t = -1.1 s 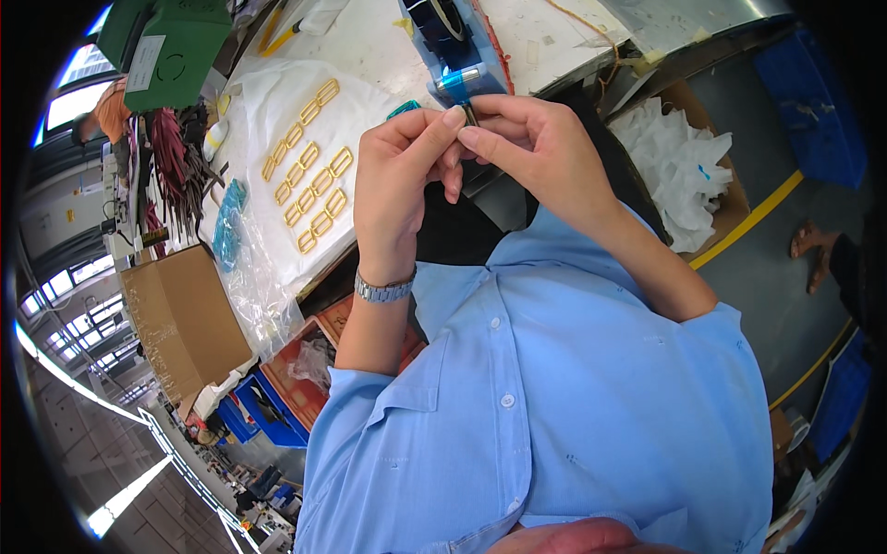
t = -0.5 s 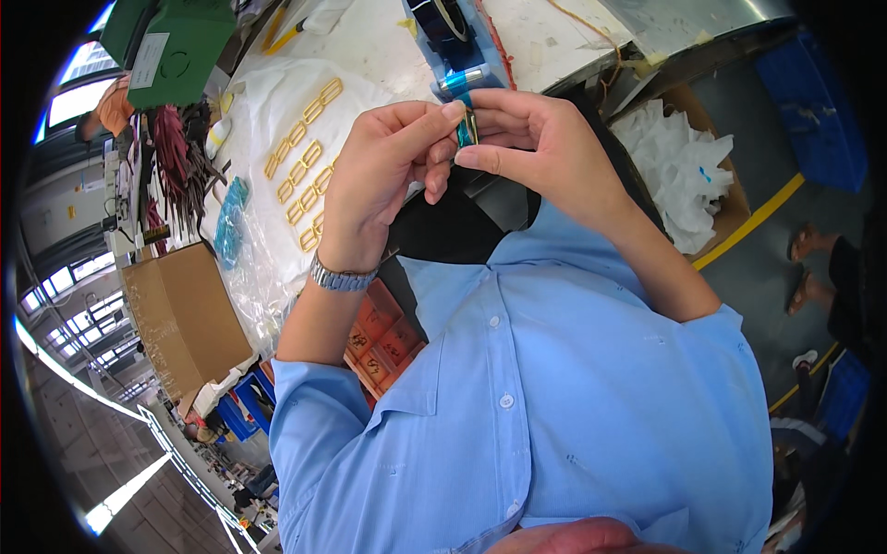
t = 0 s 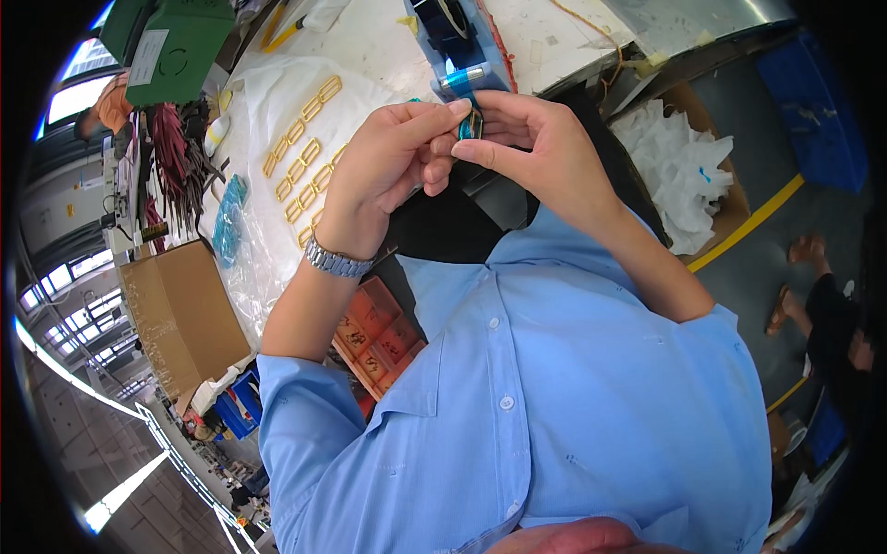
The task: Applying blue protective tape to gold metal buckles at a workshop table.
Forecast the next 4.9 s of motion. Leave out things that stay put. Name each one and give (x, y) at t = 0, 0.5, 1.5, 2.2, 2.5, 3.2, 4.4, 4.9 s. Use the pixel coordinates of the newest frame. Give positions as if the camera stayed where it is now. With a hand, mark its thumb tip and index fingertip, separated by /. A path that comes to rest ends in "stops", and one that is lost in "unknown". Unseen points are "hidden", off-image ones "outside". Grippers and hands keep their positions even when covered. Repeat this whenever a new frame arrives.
gold metal buckle: (471, 126) (472, 112) (494, 198) (407, 112) stops
gold metal buckle: (336, 200) (336, 200) (336, 200) (336, 200) (335, 198) (334, 192) (486, 175) (485, 172)
left hand: (455, 100)/(447, 134) (471, 161)/(464, 111) (488, 212)/(481, 175) (413, 125)/(399, 103) (353, 141)/(344, 128) (341, 202)/(336, 198) (491, 195)/(483, 185) (489, 196)/(483, 190)
right hand: (461, 145)/(454, 112) (459, 128)/(453, 113) (503, 189)/(498, 191) (494, 184)/(481, 184) (535, 124)/(517, 117) (460, 68)/(472, 64) (505, 192)/(484, 175) (486, 192)/(476, 180)

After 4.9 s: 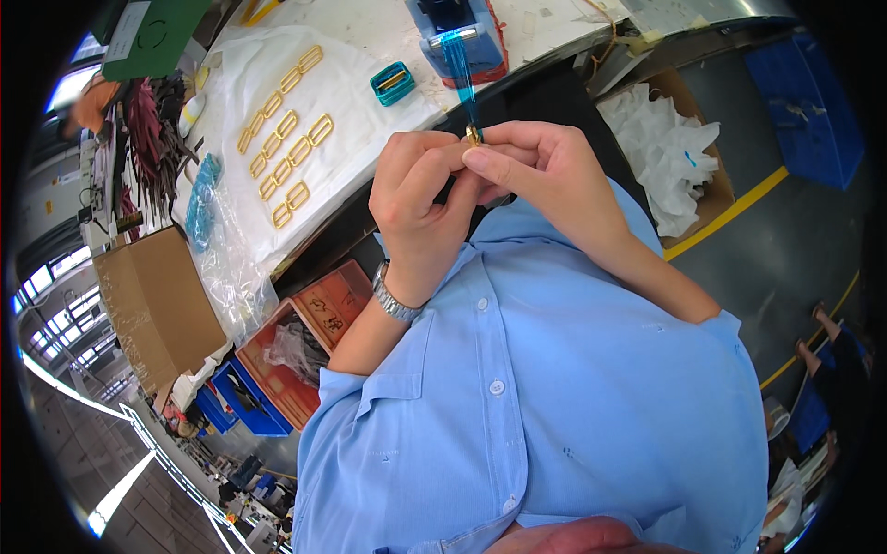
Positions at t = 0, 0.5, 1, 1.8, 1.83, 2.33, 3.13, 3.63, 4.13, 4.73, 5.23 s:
gold metal buckle: (474, 137) (483, 143) (489, 133) (480, 121) (480, 120) (481, 108) (469, 88) (468, 82) (463, 95) (456, 111) (460, 106)
left hand: (476, 165)/(470, 157) (464, 138)/(472, 128) (471, 129)/(485, 125) (470, 133)/(493, 132) (471, 133)/(494, 131) (476, 124)/(490, 131) (473, 126)/(462, 113) (470, 115)/(461, 120) (457, 93)/(441, 101) (451, 117)/(441, 143) (452, 97)/(449, 127)
right hand: (476, 157)/(463, 147) (480, 162)/(469, 151) (498, 137)/(475, 151) (487, 151)/(471, 82) (487, 148)/(470, 80) (480, 130)/(462, 98) (466, 116)/(459, 83) (461, 99)/(451, 85) (451, 73)/(463, 97) (476, 104)/(463, 152) (476, 103)/(452, 93)

